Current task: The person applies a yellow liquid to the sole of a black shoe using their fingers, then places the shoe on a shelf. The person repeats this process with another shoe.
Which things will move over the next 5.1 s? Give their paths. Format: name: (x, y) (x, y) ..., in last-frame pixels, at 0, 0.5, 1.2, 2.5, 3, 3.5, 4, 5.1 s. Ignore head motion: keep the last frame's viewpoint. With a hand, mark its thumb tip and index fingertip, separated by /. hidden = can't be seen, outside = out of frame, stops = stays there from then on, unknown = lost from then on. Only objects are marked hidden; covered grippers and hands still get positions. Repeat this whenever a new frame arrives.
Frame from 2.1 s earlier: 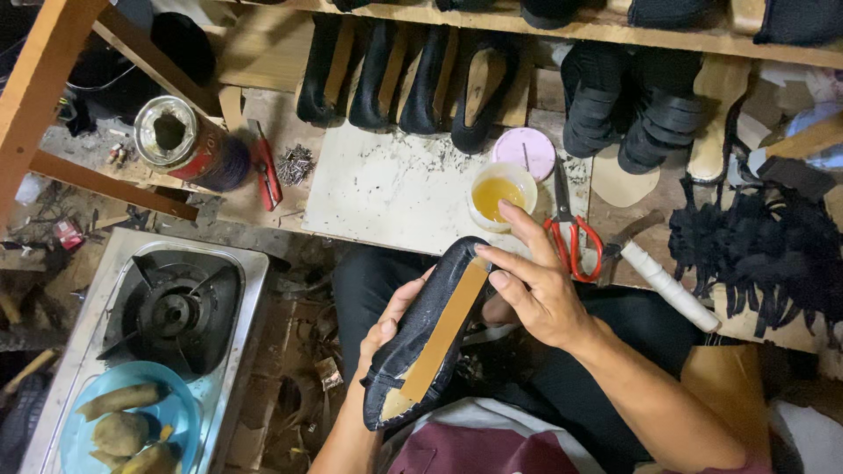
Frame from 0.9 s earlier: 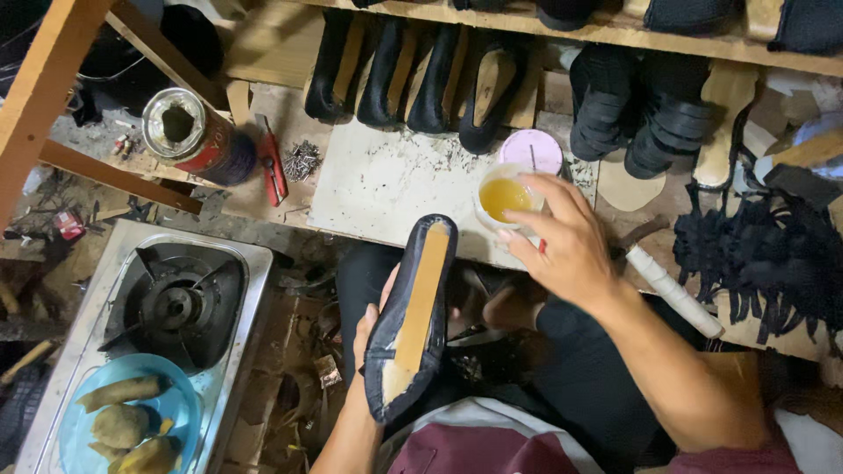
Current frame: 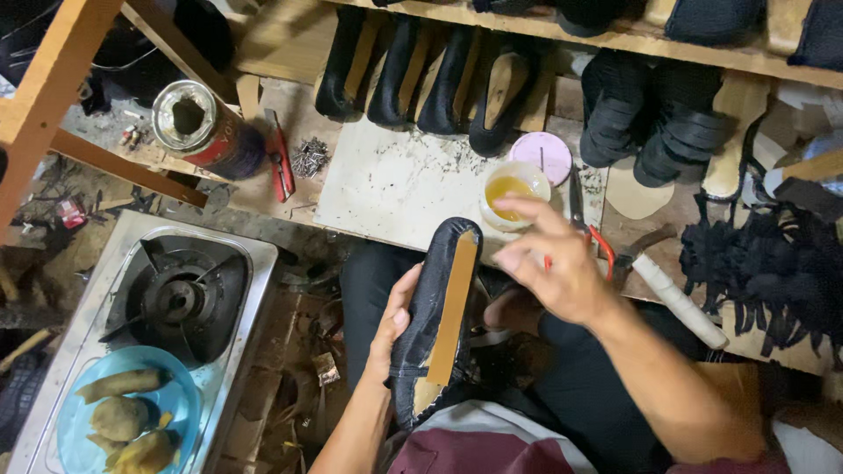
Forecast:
black shoe with tan sole strip: (437, 323) (454, 325) (461, 310) (428, 325) (454, 324) (460, 320) (465, 304) (443, 286)
left hand: (403, 311)/(423, 266) (421, 318)/(442, 268) (431, 308)/(441, 261) (393, 312)/(415, 266) (417, 311)/(441, 267) (428, 310)/(447, 263) (433, 288)/(445, 251) (418, 310)/(390, 243)
right hand: (505, 262)/(502, 256) (481, 302)/(467, 279) (451, 380)/(442, 358) (501, 218)/(520, 215) (481, 305)/(469, 271) (490, 329)/(472, 303) (461, 384)/(443, 354) (492, 363)/(493, 286)

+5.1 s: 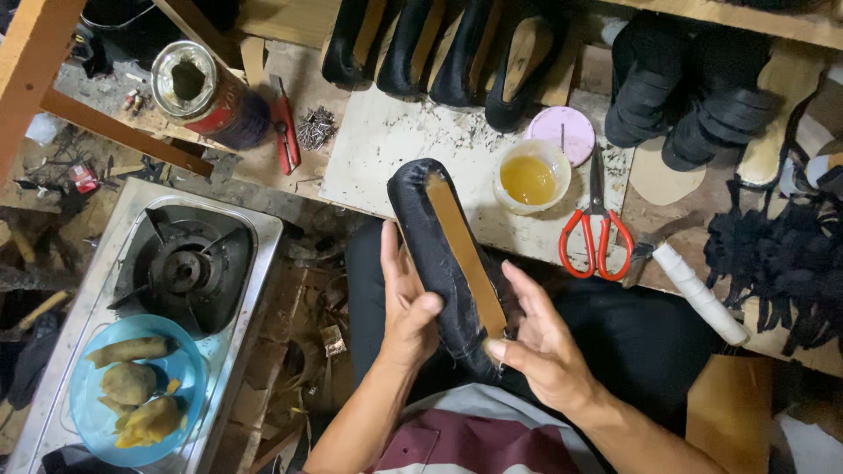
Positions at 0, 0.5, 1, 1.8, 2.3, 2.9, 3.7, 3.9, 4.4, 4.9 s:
black shoe with tan sole strip: (450, 267) (461, 300) (416, 293) (452, 311) (455, 316) (457, 314) (432, 272) (416, 271) (426, 306) (434, 309)
left hand: (423, 291)/(397, 220) (387, 274)/(461, 286) (371, 283)/(419, 258) (411, 315)/(459, 271) (417, 317)/(459, 272) (422, 320)/(460, 272) (388, 288)/(425, 236) (369, 273)/(414, 231) (377, 309)/(437, 273) (386, 309)/(449, 271)
right hand: (497, 347)/(502, 268) (528, 256)/(513, 197) (507, 207)/(531, 180) (520, 262)/(509, 229) (490, 281)/(482, 252) (506, 259)/(503, 233) (537, 223)/(537, 197) (546, 207)/(558, 193) (516, 237)/(510, 222) (490, 262)/(474, 233)

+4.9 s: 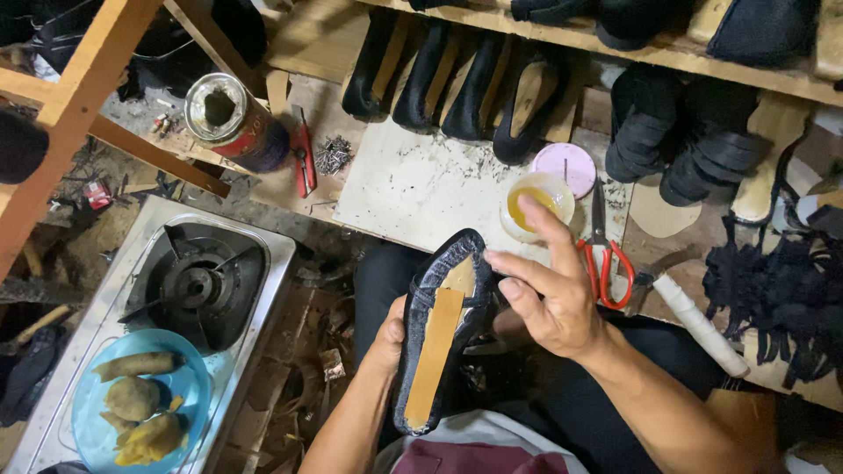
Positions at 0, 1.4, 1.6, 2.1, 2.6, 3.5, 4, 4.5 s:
black shoe with tan sole strip: (440, 332) (464, 318) (468, 313) (454, 309) (449, 314) (462, 297) (461, 299) (449, 299)
left hand: (394, 330)/(454, 295) (428, 306)/(464, 280) (432, 296)/(466, 277) (422, 286)/(454, 281) (409, 299)/(449, 281) (426, 275)/(459, 270) (422, 280)/(462, 274) (398, 284)/(458, 277)
right hand: (499, 286)/(483, 257) (517, 292)/(505, 271) (470, 367)/(461, 331) (492, 306)/(501, 287) (510, 242)/(531, 219) (470, 409)/(456, 374) (473, 417)/(458, 377) (504, 382)/(501, 339)

